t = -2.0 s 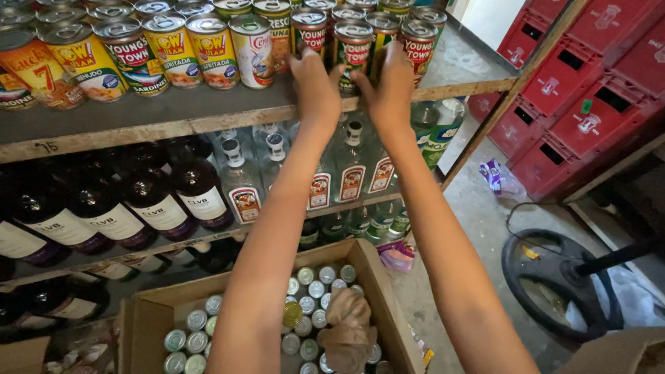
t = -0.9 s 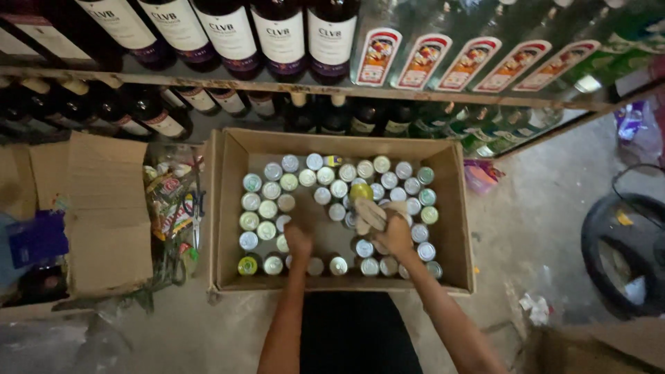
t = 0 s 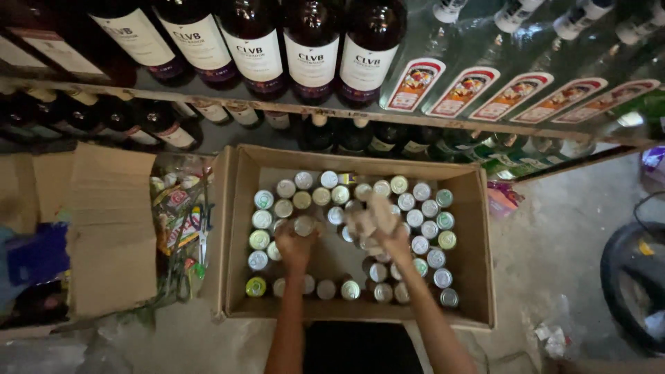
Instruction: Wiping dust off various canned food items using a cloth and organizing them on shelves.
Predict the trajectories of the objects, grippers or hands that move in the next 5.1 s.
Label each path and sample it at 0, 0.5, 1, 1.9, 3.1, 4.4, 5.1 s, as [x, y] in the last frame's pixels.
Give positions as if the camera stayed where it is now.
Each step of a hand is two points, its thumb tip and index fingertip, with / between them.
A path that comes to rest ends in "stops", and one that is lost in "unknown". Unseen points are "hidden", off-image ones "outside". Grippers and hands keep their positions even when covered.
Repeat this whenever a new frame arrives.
beige cloth: [374, 220] [347, 226] [394, 284] [356, 366] [426, 228] [451, 269] outside
yellow Argentina can: [303, 226] hidden hidden hidden [341, 179] [373, 229] [291, 9]
left hand: [312, 227]/[299, 219] [321, 203]/[336, 195] [346, 210]/[379, 204] [393, 281]/[378, 245] [372, 243]/[355, 206] [367, 247]/[399, 253] [345, 24]/outside
right hand: [373, 230]/[386, 208] [359, 235]/[360, 204] [381, 295]/[402, 264] [376, 320]/[384, 292] [399, 242]/[394, 225] [446, 273]/[460, 247] [307, 89]/outside

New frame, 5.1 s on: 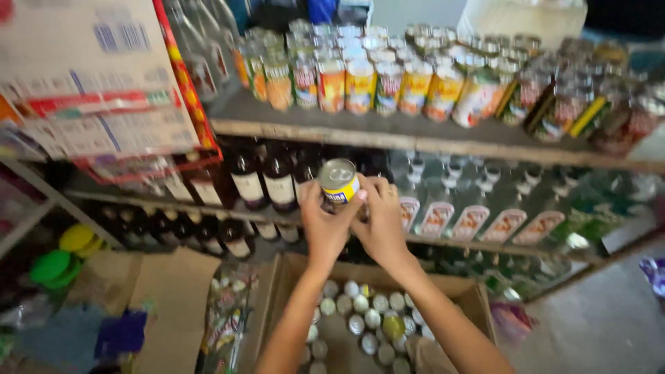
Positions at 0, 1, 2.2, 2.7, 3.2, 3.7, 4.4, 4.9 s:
beige cloth: [428, 355] hidden [426, 358] [432, 372] outside [432, 279] [390, 249] [390, 229]
yellow Argentina can: [339, 184] [257, 93] hidden hidden hidden [254, 109] stops
green Fresca tuna can: hidden hidden hidden hidden hidden [385, 279] [395, 276] [392, 266]
left hand: [359, 194]/[336, 179] [261, 111]/[239, 94] [338, 268]/[336, 266] [367, 285]/[365, 283] [370, 298]/[366, 290] [372, 268]/[368, 257] [408, 264]/[399, 235] [407, 252]/[392, 230]
right hand: [348, 213]/[356, 176] [279, 129]/[270, 102] [427, 359]/[423, 334] [445, 369]/[443, 344] outside/[451, 365] [450, 277]/[451, 264] [388, 233]/[390, 229] [389, 249]/[397, 210]

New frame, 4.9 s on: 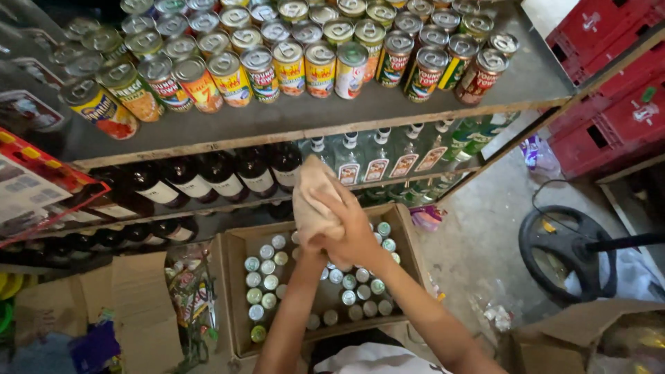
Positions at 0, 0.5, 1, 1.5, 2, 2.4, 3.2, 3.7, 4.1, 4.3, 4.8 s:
beige cloth: [316, 205] [323, 227] [333, 210] [348, 201] [363, 186] [411, 154] [386, 125] [381, 130] [378, 130] [373, 128] [362, 122]
green Fresca tuna can: [324, 244] [319, 235] [315, 226] [328, 228] [332, 210] [382, 80] [389, 51] stops
left hand: [337, 223]/[319, 202] [296, 212]/[310, 199] [292, 212]/[322, 205] [307, 213]/[326, 219] [316, 196]/[332, 198] [408, 88]/[373, 62] [345, 106]/[332, 104] [305, 113]/[299, 124] [305, 120]/[298, 124] [302, 129]/[295, 125] [319, 169]/[301, 161]
right hand: [317, 238]/[315, 198] [322, 249]/[322, 221] [327, 215]/[328, 196] [337, 207]/[340, 197] [364, 192]/[371, 168] [402, 165]/[417, 121] [384, 131]/[389, 100] [380, 139]/[392, 110] [385, 149]/[398, 116] [384, 149]/[395, 111] [367, 147]/[378, 101]

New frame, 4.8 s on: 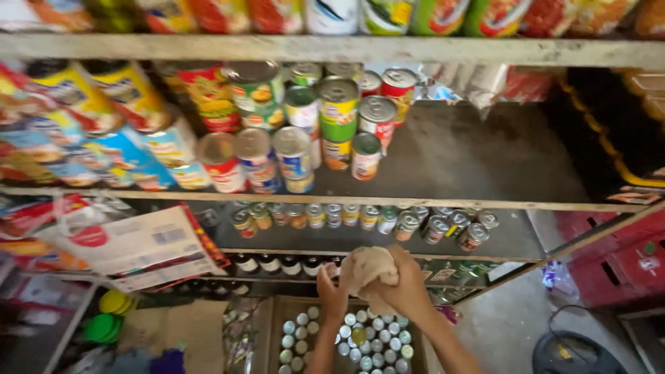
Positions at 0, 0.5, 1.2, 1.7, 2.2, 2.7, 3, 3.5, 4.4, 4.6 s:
beige cloth: [368, 270] [334, 127] [332, 259] [341, 270] [341, 281] [337, 294] [337, 270] [335, 303] [345, 275] [360, 257]
small white Carnation can: [365, 157] hidden hidden hidden [342, 322] [310, 277] [319, 279] [312, 283] [344, 295] [354, 299]
left hand: [344, 267]/[333, 258] [240, 304]/[250, 301] [353, 295]/[341, 255] [365, 317]/[353, 295] [367, 339]/[342, 278] [287, 269]/[313, 257] [299, 272]/[320, 265] [293, 274]/[323, 265] [332, 277]/[339, 255] [337, 277]/[344, 258]
right hand: [369, 284]/[377, 259] [326, 142]/[350, 107] [326, 278]/[334, 237] [321, 324]/[328, 293] [340, 310]/[341, 305] [345, 322]/[343, 280] [323, 289]/[323, 275] [331, 344]/[326, 328] [326, 305]/[335, 260] [358, 264]/[359, 237]

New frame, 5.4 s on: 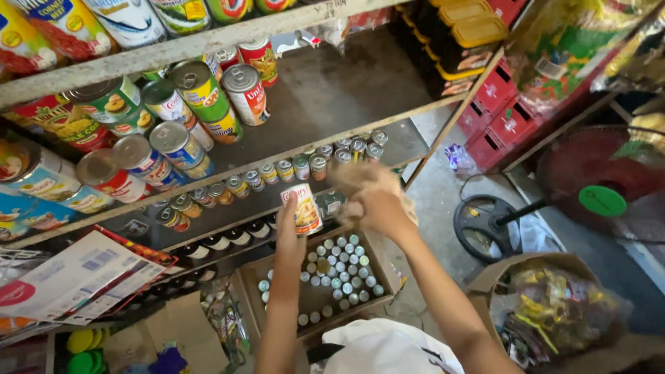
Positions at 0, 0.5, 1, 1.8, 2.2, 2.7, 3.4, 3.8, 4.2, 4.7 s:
beige cloth: [366, 187] [374, 191] [416, 157] [310, 165] [240, 174] [204, 160] [295, 201] [279, 216] [270, 226] [284, 238]
small white Carnation can: [302, 209] [354, 127] [420, 91] [422, 79] stops
short blue and white can: [177, 144] [177, 144] [177, 144] [177, 144] [165, 135] [157, 141] [241, 227] [235, 237] [226, 249] [250, 256]
left hand: [290, 196]/[300, 194] [359, 135]/[345, 113] [420, 99]/[407, 75] [294, 164]/[295, 155] [190, 154]/[170, 142] [199, 157]/[166, 144] [288, 224]/[261, 211] [293, 234]/[268, 213] [291, 236]/[261, 214] [307, 260]/[281, 231]
right hand: [348, 213]/[349, 201] [369, 162]/[363, 139] [417, 126]/[429, 98] [301, 164]/[305, 137] [214, 155]/[216, 116] [190, 159]/[200, 119] [293, 211]/[293, 178] [292, 252]/[271, 243] [295, 255]/[273, 241] [297, 265]/[278, 252]

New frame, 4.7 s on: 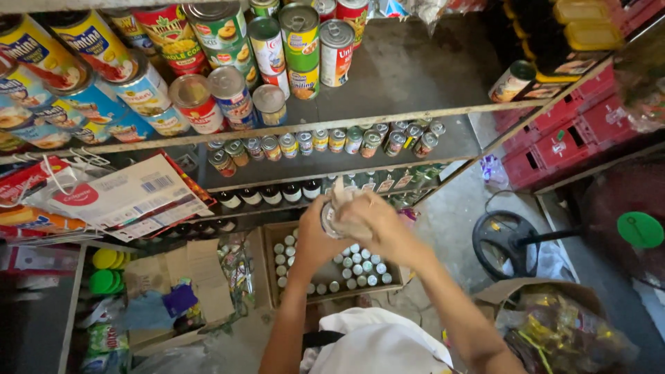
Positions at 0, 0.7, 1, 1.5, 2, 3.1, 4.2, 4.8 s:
beige cloth: [348, 211] [379, 203] [332, 221] [332, 225] [313, 226] [347, 199] [333, 208] [347, 183]
short blue and white can: [332, 219] [312, 209] [311, 217] [306, 220] [298, 211] [325, 207] [313, 214] [326, 214]
left hand: [360, 237]/[340, 204] [321, 223]/[296, 196] [293, 214]/[322, 207] [286, 217]/[313, 208] [284, 211]/[317, 208] [337, 214]/[331, 195] [298, 204]/[313, 203] [303, 202]/[315, 210]
right hand: [354, 239]/[342, 223] [397, 202]/[390, 178] [325, 240]/[324, 215] [322, 238]/[323, 217] [317, 246]/[306, 232] [348, 184]/[346, 165] [327, 212]/[342, 182] [333, 188]/[345, 159]

